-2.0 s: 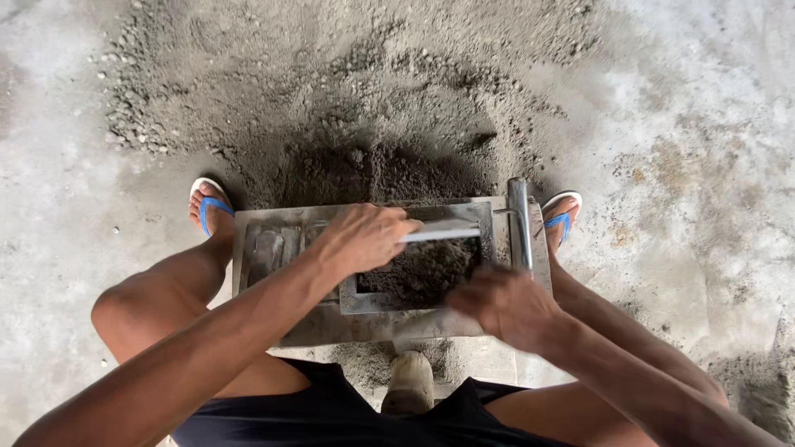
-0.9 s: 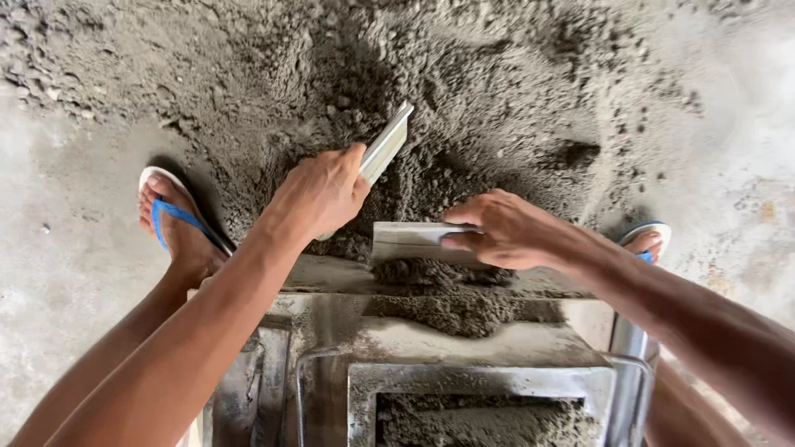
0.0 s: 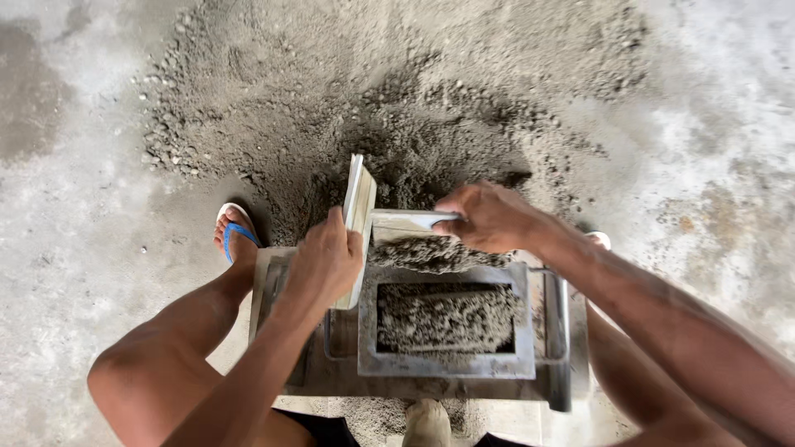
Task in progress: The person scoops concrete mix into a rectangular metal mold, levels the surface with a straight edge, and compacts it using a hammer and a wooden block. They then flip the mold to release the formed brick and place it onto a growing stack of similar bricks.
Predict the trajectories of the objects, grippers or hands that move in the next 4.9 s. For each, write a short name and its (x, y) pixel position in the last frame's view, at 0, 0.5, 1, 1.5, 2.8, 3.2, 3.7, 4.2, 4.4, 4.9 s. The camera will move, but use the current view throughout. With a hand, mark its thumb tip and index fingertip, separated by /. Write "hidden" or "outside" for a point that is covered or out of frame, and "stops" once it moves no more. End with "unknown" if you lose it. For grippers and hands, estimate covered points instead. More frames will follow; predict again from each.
small stained metal scraper: (356, 221) (392, 272) (455, 273) (398, 248) (314, 271) (417, 161) stops
small stained metal scraper: (416, 230) (497, 252) (445, 396) (463, 284) (589, 296) (472, 153) stops
left hand: (353, 243)/(341, 224) (401, 352)/(381, 317) (420, 312)/(448, 290) (380, 313)/(373, 286) (320, 288)/(314, 289) (360, 204)/(349, 208) (344, 290)/(337, 291) (343, 350)/(352, 338) (330, 348)/(333, 328) (162, 392)/(146, 377)
right hand: (444, 235)/(432, 224) (541, 341)/(512, 301) (501, 399)/(486, 401) (526, 324)/(487, 297) (576, 313)/(582, 335) (545, 233)/(550, 227) (559, 359)/(557, 350) (434, 413)/(425, 407) (391, 386)/(383, 379) (132, 407)/(139, 400)

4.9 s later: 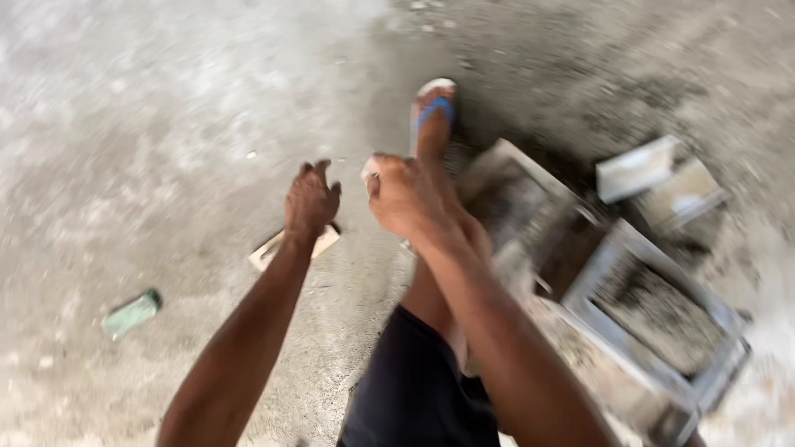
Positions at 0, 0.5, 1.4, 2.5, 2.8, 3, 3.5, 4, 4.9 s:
wooden press block: (293, 246) (291, 240) outside (758, 358) (724, 336) (703, 336) (705, 335) (695, 329) (715, 342)
steel pipe: (711, 391) (702, 387) (688, 381) outside outside (725, 442) (775, 439) outside (641, 398)
left hand: (338, 195)/(331, 173) (310, 253)/(302, 228) (787, 390)/(768, 334) (660, 353)/(683, 273) (612, 327)/(658, 265) (604, 327)/(650, 267) (599, 326)/(647, 266) (595, 323)/(635, 262) (607, 337)/(641, 266)
right hand: (373, 191)/(376, 189) (321, 215)/(321, 215) (674, 354)/(686, 359) (785, 408)/(761, 390) outside/(787, 395) (772, 387)/(717, 392) outside/(768, 395) outside (710, 370)/(675, 368)

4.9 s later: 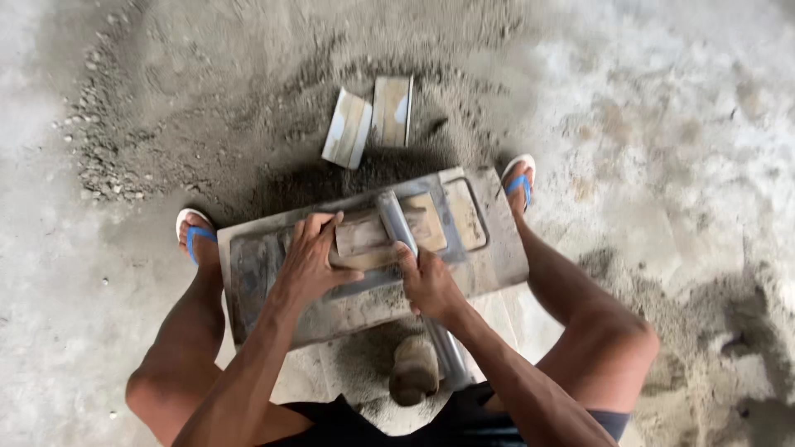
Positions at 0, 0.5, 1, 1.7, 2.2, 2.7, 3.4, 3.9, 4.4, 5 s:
wooden press block: (383, 232) (391, 233) (393, 228) (397, 232) (396, 201) (154, 331) (237, 401) stops
steel pipe: (422, 288) (431, 266) (427, 244) (479, 219) (465, 201) stops
left hand: (366, 279)/(341, 215) (360, 276)/(336, 218) (360, 280)/(337, 218) (414, 248)/(393, 212) (405, 233)/(385, 203) (117, 397)/(64, 372) (138, 328)/(116, 312) (382, 244)/(383, 206) (492, 175)/(482, 138) (701, 296)/(682, 286)
right hand: (399, 249)/(403, 258) (408, 225)/(398, 246) (409, 233)/(397, 251) (472, 210)/(477, 218) (424, 225)/(405, 211) (113, 387)/(98, 360) (167, 362)/(135, 352) (399, 206)/(403, 172) (659, 228)/(661, 202) (648, 350)/(641, 354)

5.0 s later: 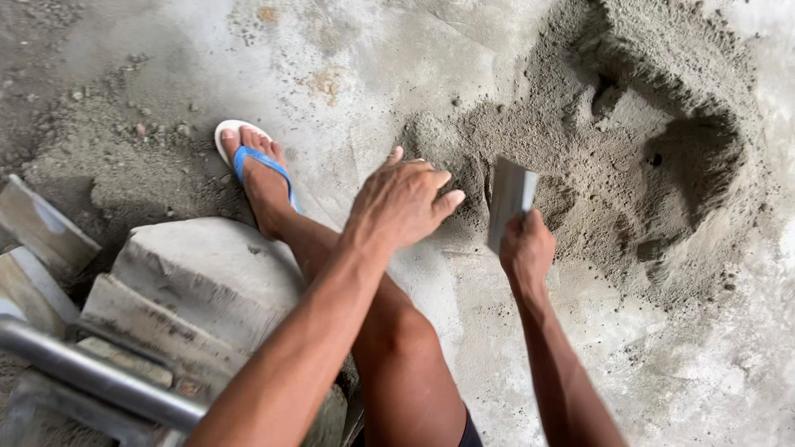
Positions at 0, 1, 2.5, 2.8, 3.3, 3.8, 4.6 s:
wide gray metal scraper: (511, 205) (495, 163) outside outside (37, 394) outside outside
left hand: (461, 197)/(447, 186) (276, 222)/(282, 194) outside outside outside outside outside
right hand: (514, 226)/(512, 233) (478, 206)/(507, 210) outside outside (4, 432)/outside outside outside

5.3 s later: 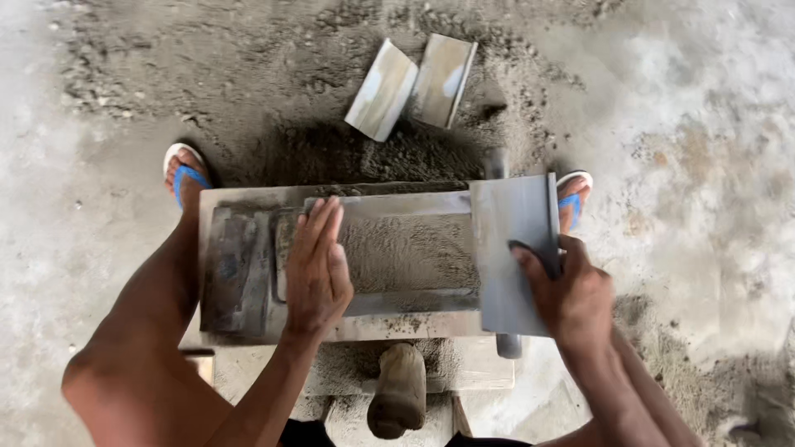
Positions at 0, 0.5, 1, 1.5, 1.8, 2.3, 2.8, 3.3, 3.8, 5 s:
wide gray metal scraper: (515, 255) (433, 240) (438, 262) (684, 303) (761, 438) (692, 429) stops
dark metal press plate: (238, 271) (238, 271) (238, 271) (238, 271) (238, 271) (238, 271) (238, 271) (238, 271) (232, 262) (390, 244)
left hand: (333, 247)/(341, 208) (247, 264)/(266, 218) (252, 265)/(278, 222) (629, 287)/(648, 274) (748, 404)/(757, 380) (681, 273)/(683, 263) (564, 149)/(573, 140) (405, 181)/(414, 165) (250, 258)/(207, 265) (425, 282)/(409, 241)
right hand: (507, 247)/(545, 240) (427, 257)/(462, 252) (426, 277)/(480, 239) (731, 359)/(780, 329) outside (694, 365)/(707, 348) (552, 208)/(544, 192) (453, 239)/(449, 239) (306, 305)/(291, 285) (532, 273)/(518, 269)

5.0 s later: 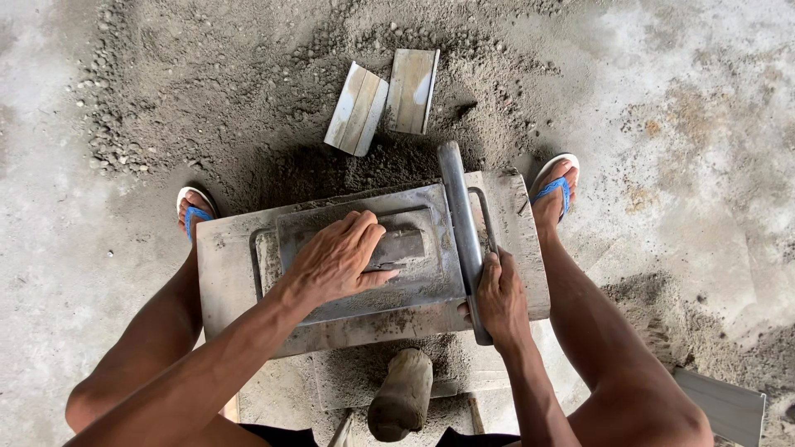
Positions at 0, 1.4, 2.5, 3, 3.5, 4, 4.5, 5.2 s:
steel pipe: (467, 243) (374, 323) (381, 324) (367, 315) (377, 324) (365, 320) (525, 279) (500, 236)
dark metal press plate: (366, 251) (369, 244) (368, 251) (361, 252) (380, 240) (375, 245) (382, 255) (382, 255)
left hand: (393, 281)/(376, 245) (348, 308)/(320, 235) (340, 310)/(314, 242) (337, 316)/(311, 244) (341, 308)/(314, 239) (337, 310)/(310, 243) (238, 232)/(258, 253) (257, 248)/(271, 278)
right hand: (495, 260)/(490, 259) (344, 284)/(358, 293) (355, 288)/(369, 299) (345, 301)/(360, 310) (357, 287)/(354, 313) (348, 316)/(362, 312) (512, 267)/(511, 270) (465, 204)/(467, 216)

